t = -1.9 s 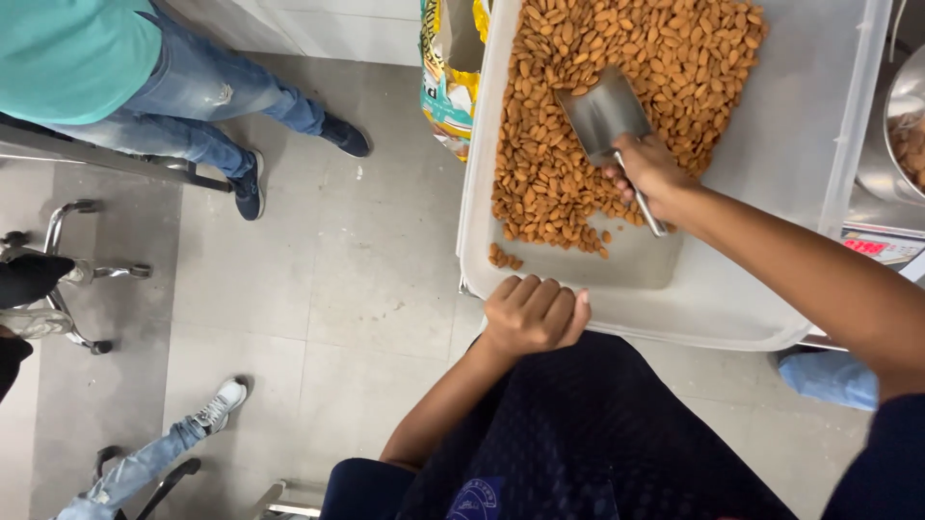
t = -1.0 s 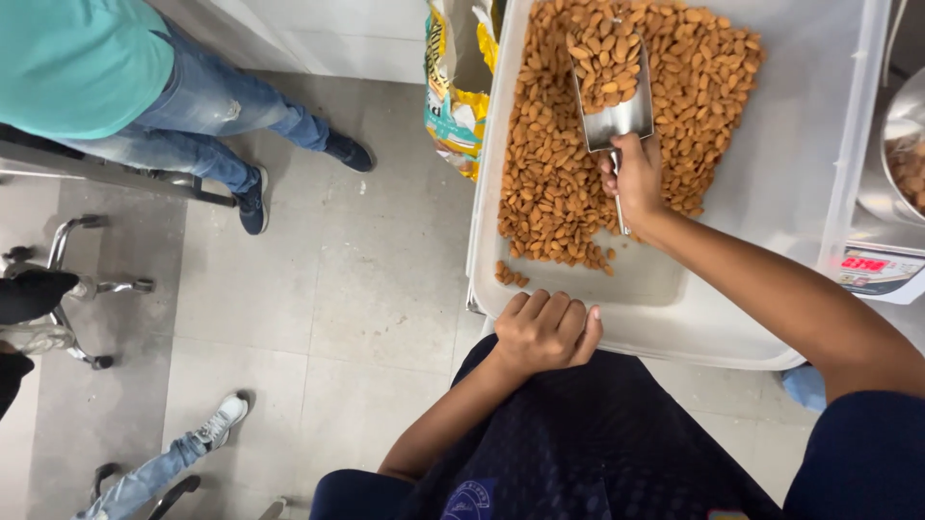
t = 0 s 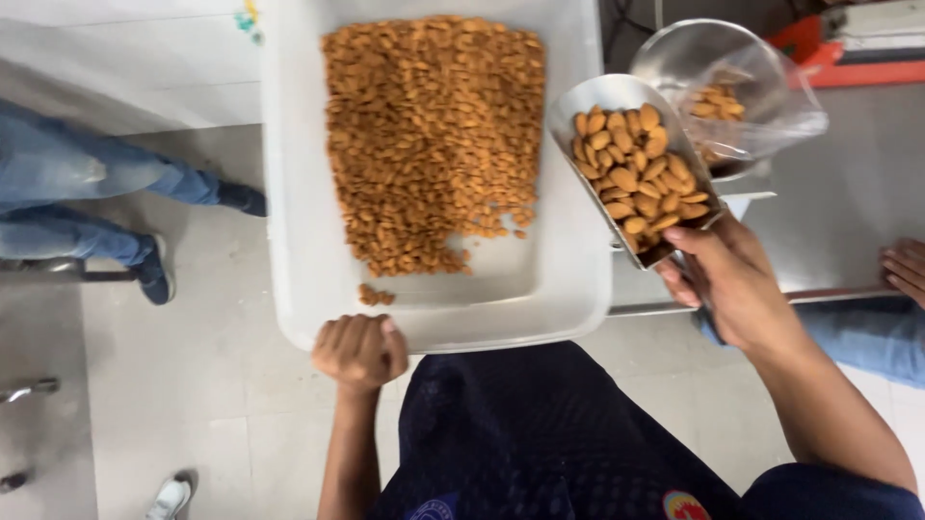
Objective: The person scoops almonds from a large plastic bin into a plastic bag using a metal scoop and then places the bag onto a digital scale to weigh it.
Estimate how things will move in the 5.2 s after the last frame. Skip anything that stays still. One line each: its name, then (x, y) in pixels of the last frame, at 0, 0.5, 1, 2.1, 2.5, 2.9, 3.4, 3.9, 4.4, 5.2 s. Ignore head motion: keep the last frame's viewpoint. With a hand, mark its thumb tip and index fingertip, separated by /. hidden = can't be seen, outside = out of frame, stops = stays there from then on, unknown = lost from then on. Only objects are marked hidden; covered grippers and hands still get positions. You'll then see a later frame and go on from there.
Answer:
metal scoop: (640, 173) (886, 167) (918, 156) (865, 163) (861, 159) (863, 158) (877, 159) (878, 159) (877, 158) hidden
right hand: (674, 232)/(665, 215) (916, 237)/(893, 240) outside/(908, 205) (905, 213)/(914, 267) (897, 208)/outside (907, 210)/(901, 258) (916, 211)/outside (917, 210)/outside outside unknown

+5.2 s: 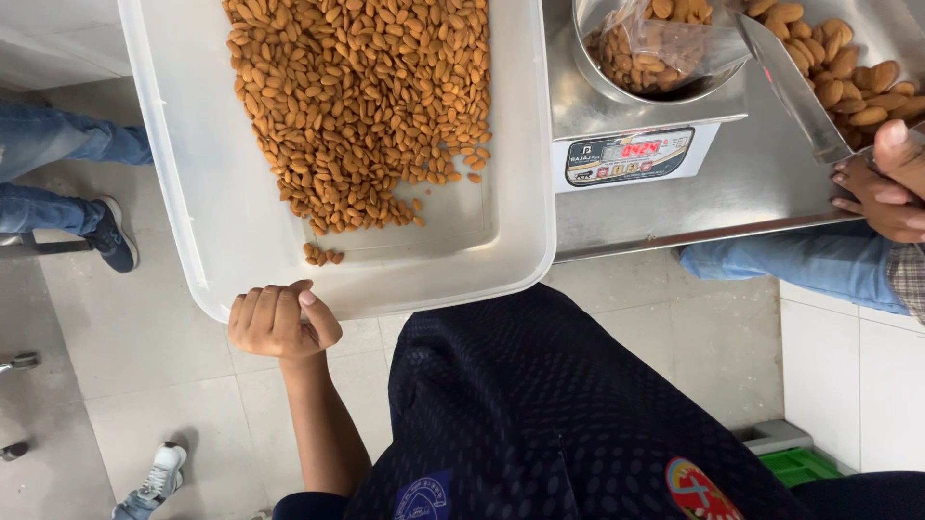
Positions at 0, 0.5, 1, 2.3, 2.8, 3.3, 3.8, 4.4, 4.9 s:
metal scoop: hidden hidden (846, 70) (850, 65) (851, 43) (850, 31) outside outside outside
clear plastic bag of almonds: (658, 40) (658, 40) (658, 40) (658, 40) (658, 40) (658, 40) (658, 40) (673, 15) (668, 29)
left hand: (294, 290)/(306, 298) (295, 290)/(306, 302) (294, 292)/(305, 304) (294, 289)/(305, 298) (293, 289)/(302, 301) (287, 296)/(297, 306) (391, 176)/(383, 182) outside (592, 42)/(555, 13)

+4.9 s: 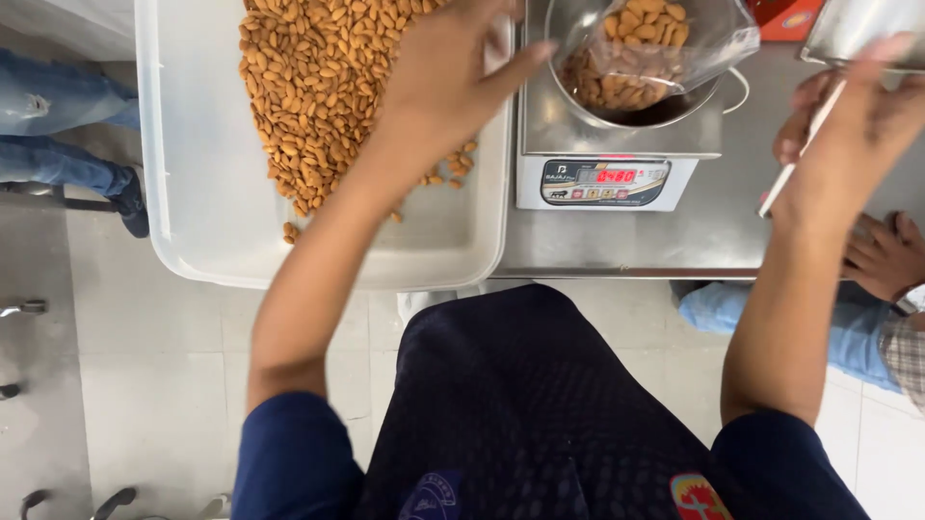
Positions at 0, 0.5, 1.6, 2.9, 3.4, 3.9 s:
metal scoop: (864, 36) (610, 22) (382, 59) (539, 63) (868, 54) (856, 78)
left hand: (541, 52)/(510, 23) (218, 200)/(208, 194) (272, 224)/(262, 223) (292, 227)/(275, 220) (294, 221)/(283, 215) (287, 216)/(276, 213)
right hand: (845, 69)/(906, 58) (635, 42)/(601, 50) (389, 67)/(392, 72) (548, 151)/(570, 113) (838, 153)/(843, 160) (854, 159)/(889, 160)

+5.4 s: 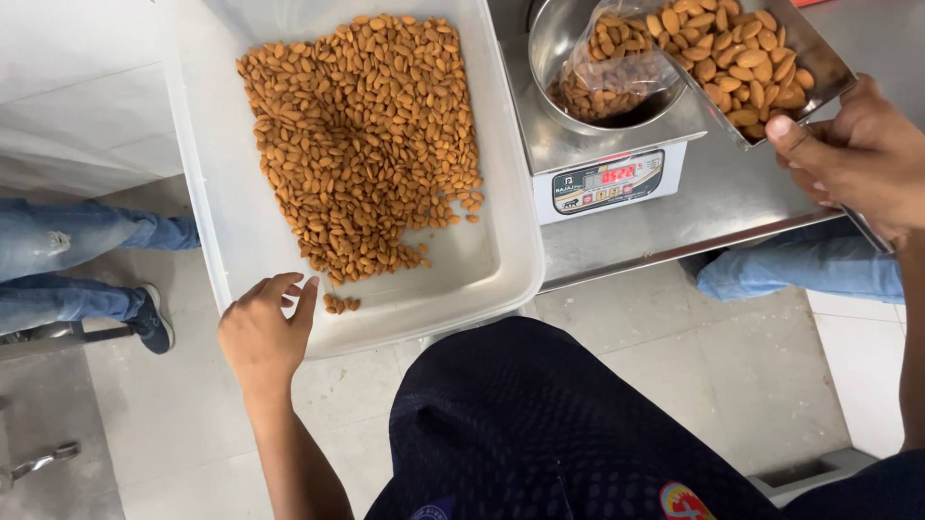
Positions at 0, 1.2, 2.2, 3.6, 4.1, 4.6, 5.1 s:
metal scoop: (752, 69) (770, 71) (776, 75) (786, 80) (793, 83) (800, 86) (770, 68)
right hand: (775, 126)/(792, 135) (792, 129)/(811, 162) (795, 132)/(811, 163) (805, 128)/(806, 152) unknown

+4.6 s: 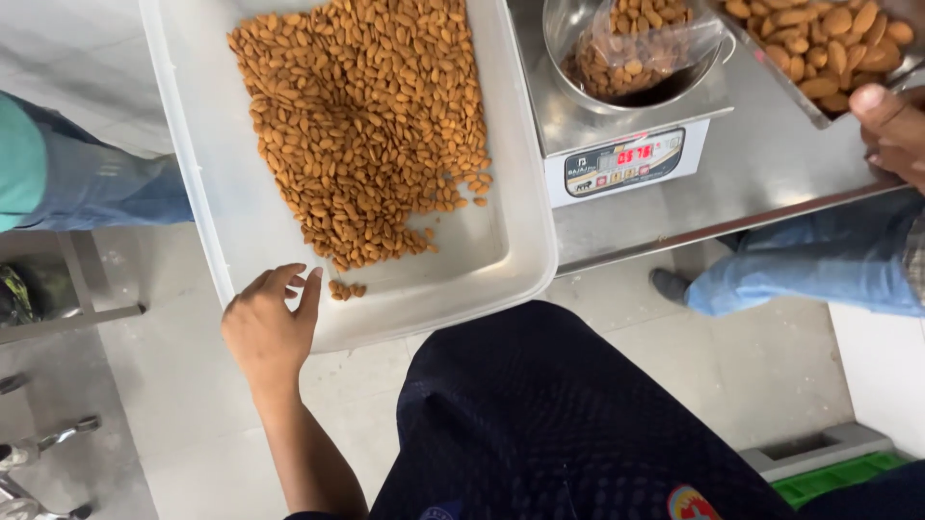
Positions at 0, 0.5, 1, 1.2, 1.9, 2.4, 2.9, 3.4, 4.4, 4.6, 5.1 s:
metal scoop: (830, 49) (797, 31) (814, 21) (806, 29) (820, 27) (819, 21) (797, 32) (507, 136) (428, 180) stops
clear plastic bag of almonds: (639, 42) (639, 42) (639, 42) (639, 42) (639, 42) (639, 42) (639, 42) (639, 42) (639, 42) (639, 42) (654, 7)
left hand: (314, 272)/(303, 271) (311, 271)/(298, 272) (307, 267)/(299, 267) (308, 267)/(298, 268) (302, 264)/(296, 271) (299, 265)/(293, 270) (305, 268)/(296, 273) (310, 261)/(300, 264) (441, 186)/(451, 176) (567, 25)/(569, 38) outside
right hand: (854, 103)/(849, 131) (823, 102)/(863, 107) (823, 86)/(848, 121) (828, 95)/(853, 119) (835, 76)/(867, 72) (823, 64)/(821, 70) (801, 74)/(802, 92) (545, 187)/(572, 176) (651, 143)/(631, 126) (775, 46)/(742, 50) outside/(728, 9)

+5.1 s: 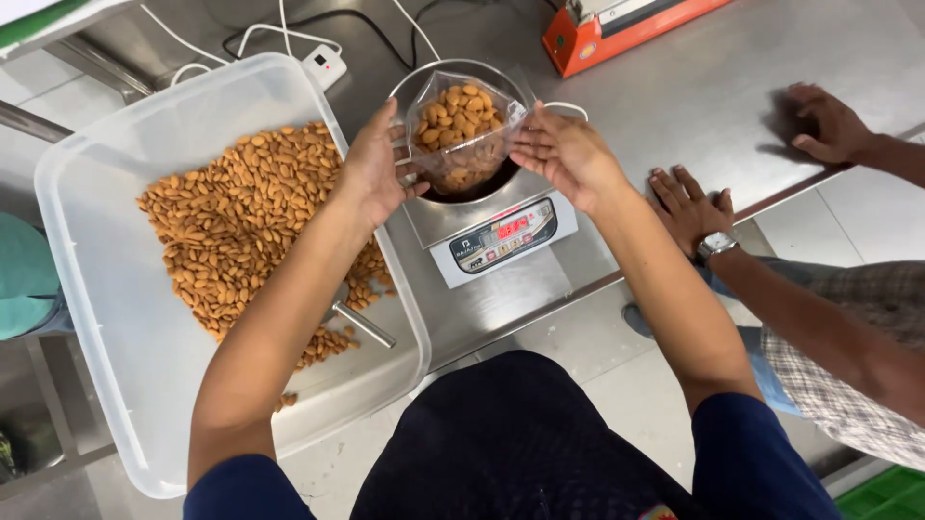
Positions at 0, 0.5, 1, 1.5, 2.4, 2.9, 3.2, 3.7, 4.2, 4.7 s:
metal scoop: (332, 299) (332, 299) (332, 299) (332, 299) (332, 299) (332, 299) (332, 299) (332, 299) (315, 279) (360, 294)
clear plastic bag of almonds: (462, 131) (462, 132) (457, 136) (457, 134) (449, 129) (459, 151) stops
left hand: (392, 99)/(416, 124) (405, 114)/(413, 125) (405, 109)/(413, 98) (380, 89)/(397, 81) (391, 94)/(396, 73) (373, 170)/(354, 119) (227, 348)/(202, 312) (174, 437)/(160, 425) (199, 459)/(190, 442) (209, 459)/(200, 444)
right hand: (541, 104)/(521, 124) (521, 110)/(515, 105) (518, 97)/(519, 81) (537, 95)/(528, 86) (513, 71)/(501, 40) (543, 90)/(560, 89) (432, 331)/(428, 315) (342, 335)/(370, 308) (323, 285)/(349, 299) (359, 297)/(400, 296)

